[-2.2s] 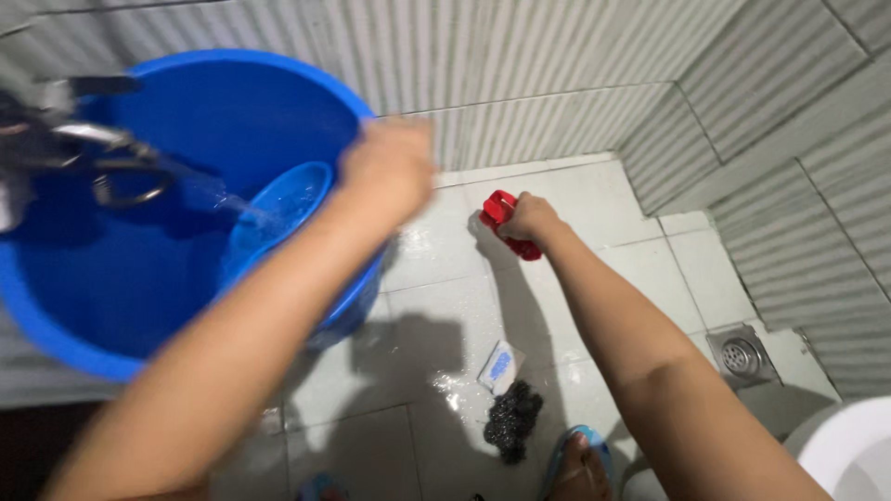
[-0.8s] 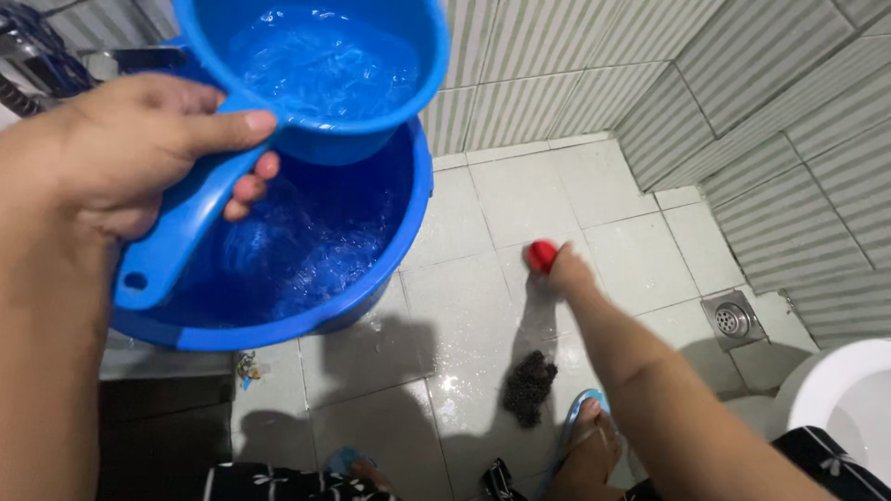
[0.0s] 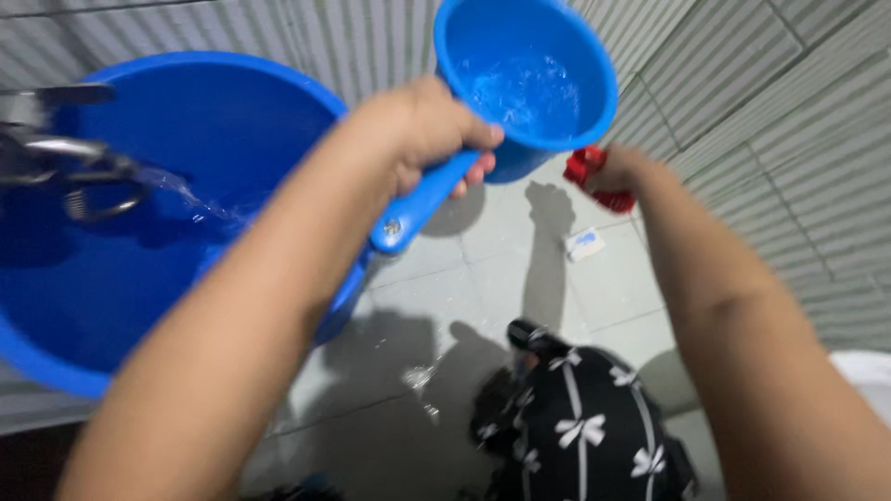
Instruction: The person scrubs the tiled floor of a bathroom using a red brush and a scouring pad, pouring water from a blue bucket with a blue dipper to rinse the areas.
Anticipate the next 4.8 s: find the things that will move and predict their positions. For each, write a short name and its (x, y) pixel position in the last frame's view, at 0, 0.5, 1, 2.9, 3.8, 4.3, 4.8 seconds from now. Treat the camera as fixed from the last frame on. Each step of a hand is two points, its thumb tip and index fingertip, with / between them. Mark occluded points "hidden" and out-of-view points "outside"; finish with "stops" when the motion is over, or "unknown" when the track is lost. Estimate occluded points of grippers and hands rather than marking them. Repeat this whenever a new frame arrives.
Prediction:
blue plastic dipper: (512, 100) (474, 155) (462, 159) (450, 155) (438, 157) (440, 174) (454, 159)
red scrub brush: (597, 178) (573, 214) (547, 174) (524, 195) (441, 246) (492, 207) (484, 212)
left hand: (497, 134)/(492, 139) (478, 205)/(471, 203) (472, 205)/(466, 205) (462, 208)/(451, 209) (453, 210)/(442, 213) (455, 229)/(431, 220) (469, 206)/(460, 208)
right hand: (588, 192)/(602, 161) (561, 221)/(581, 178) (526, 175)/(530, 162) (532, 190)/(513, 190) (458, 216)/(457, 215) (494, 206)/(503, 207) (491, 207)/(491, 205)

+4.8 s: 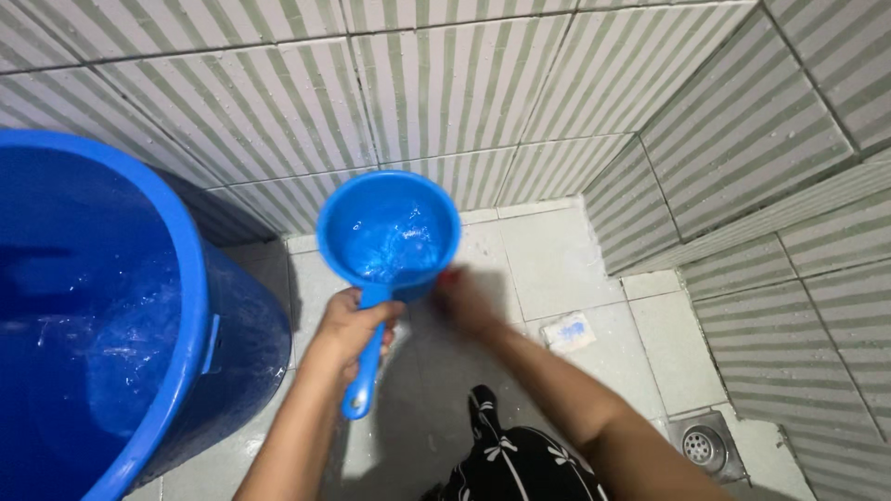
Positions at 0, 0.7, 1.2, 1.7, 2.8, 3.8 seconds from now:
blue plastic dipper: (387, 248) (316, 253) (319, 263) (314, 258) (399, 260) (415, 264)
red scrub brush: (447, 281) (543, 216) (518, 268) (476, 259) (536, 260) (511, 308)
left hand: (401, 306)/(391, 307) (323, 300)/(323, 312) (326, 309)/(325, 321) (325, 310)/(322, 321) (401, 313)/(395, 321) (419, 325)/(401, 324)
right hand: (454, 277)/(457, 273) (523, 218)/(518, 214) (538, 262)/(510, 244) (493, 255)/(468, 240) (540, 264)/(521, 262) (519, 321)/(510, 304)

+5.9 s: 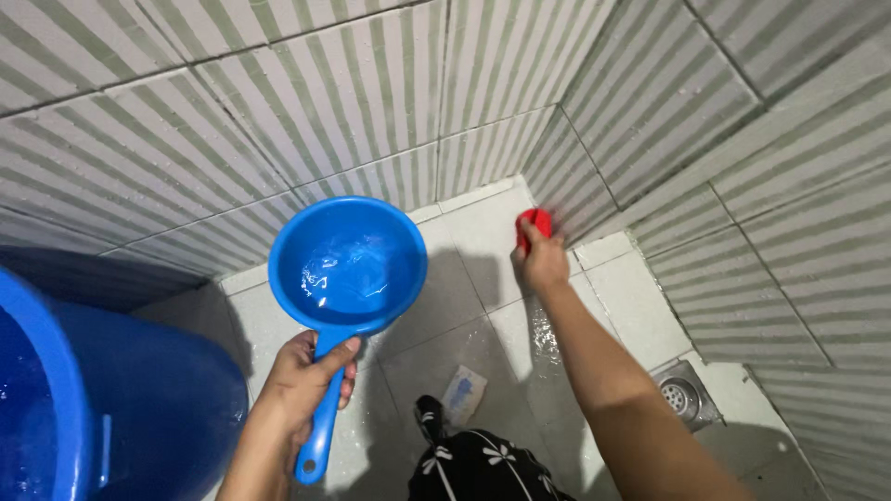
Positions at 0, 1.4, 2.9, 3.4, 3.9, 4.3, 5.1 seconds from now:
blue plastic dipper: (347, 281) (445, 274) (453, 271) (428, 274) (449, 288) (455, 274) (428, 276)
red scrub brush: (533, 230) (614, 255) (670, 347) (505, 287) (504, 312) (538, 286) (608, 259)
left hand: (359, 343)/(349, 350) (441, 318)/(434, 324) (450, 330)/(441, 323) (428, 330)/(416, 336) (440, 343)/(435, 331) (455, 313)/(451, 324) (416, 308)/(412, 336)
right hand: (513, 241)/(506, 227) (598, 261)/(607, 243) (635, 339)/(664, 331) (504, 297)/(496, 288) (493, 309)/(485, 311) (523, 303)/(525, 292) (593, 265)/(599, 256)

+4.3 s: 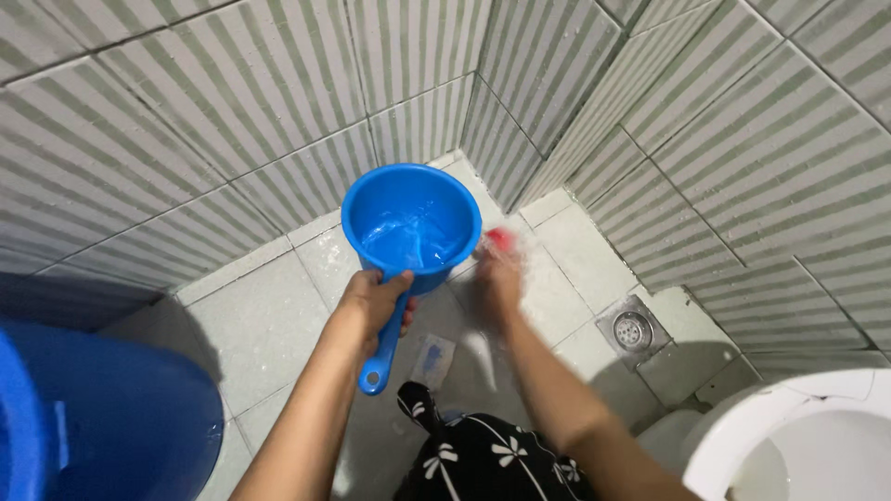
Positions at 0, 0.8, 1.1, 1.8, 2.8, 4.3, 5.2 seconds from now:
blue plastic dipper: (409, 237) (382, 241) (390, 242) (399, 243) (412, 231) (443, 282) (439, 280)
red scrub brush: (498, 246) (561, 212) (487, 279) (595, 342) (518, 271) (637, 424) (535, 442)
left hand: (414, 273)/(412, 286) (373, 273)/(374, 301) (381, 271)/(379, 301) (389, 274)/(384, 304) (399, 299)/(395, 299) (422, 327)/(415, 335) (415, 324)/(412, 333)
right hand: (485, 264)/(487, 253) (548, 219)/(553, 211) (494, 279)/(496, 269) (568, 336)/(582, 327) (493, 271)/(507, 239) (616, 419)/(626, 418) (540, 444)/(551, 426)

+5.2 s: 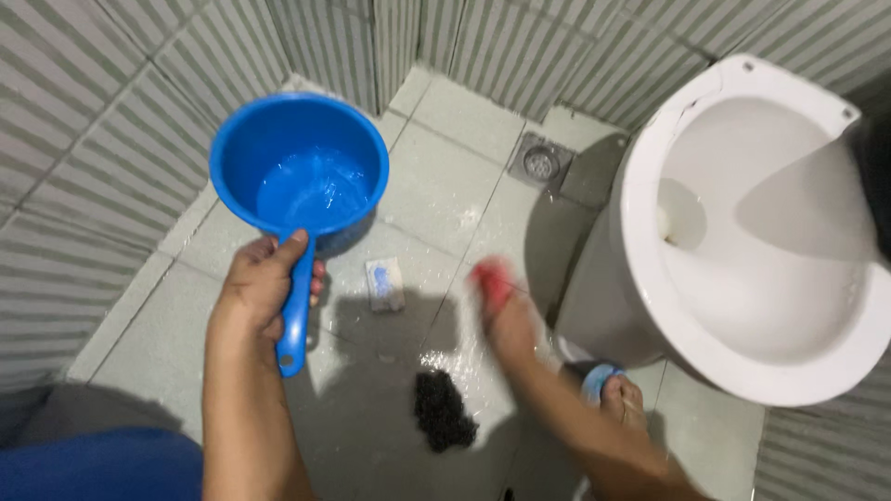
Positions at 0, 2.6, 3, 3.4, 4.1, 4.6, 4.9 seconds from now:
blue plastic dipper: (299, 181) (268, 210) (275, 203) (254, 204) (316, 189) (324, 175) (332, 171)
red scrub brush: (491, 285) (406, 358) (358, 357) (351, 336) (472, 349) (492, 318) (579, 199)
left hand: (303, 235)/(310, 247) (281, 253)/(287, 263) (290, 250)/(296, 263) (276, 244)/(283, 256) (326, 240)/(328, 247) (335, 231)/(335, 235) (343, 227)/(340, 237)
right hand: (495, 283)/(499, 266) (439, 345)/(411, 333) (385, 383)/(347, 373) (377, 363)/(352, 348) (480, 346)/(474, 315) (484, 343)/(480, 304) (559, 204)/(573, 189)

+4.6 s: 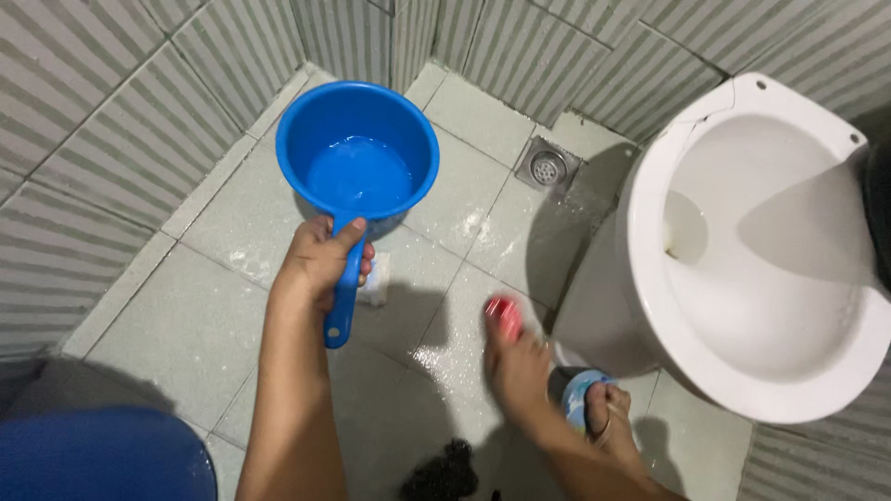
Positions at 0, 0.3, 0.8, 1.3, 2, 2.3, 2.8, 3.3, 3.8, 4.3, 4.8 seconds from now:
blue plastic dipper: (356, 167) (365, 164) (425, 152) (354, 151) (361, 160) (369, 147) (368, 148) (341, 152) (230, 202) (185, 254) (183, 327)
red scrub brush: (503, 319) (591, 210) (515, 209) (439, 208) (598, 142) (495, 156) (482, 233) (469, 274) (404, 192) (434, 194) (451, 189)
left hand: (363, 222)/(361, 226) (371, 218)/(366, 228) (436, 230)/(417, 215) (357, 201)/(363, 214) (359, 213)/(367, 226) (367, 204)/(372, 219) (366, 203)/(376, 216) (346, 206)/(354, 217) (252, 255)/(264, 265) (213, 311)/(230, 321) (217, 387)/(226, 390)
right hand: (493, 342)/(491, 304) (572, 214)/(586, 200) (455, 194)/(469, 174) (480, 205)/(479, 191) (582, 139)/(605, 139) (492, 159)/(486, 166) (500, 203)/(496, 212) (504, 246)/(491, 262) (414, 226)/(395, 196) (437, 222)/(421, 197) (446, 224)/(440, 188)

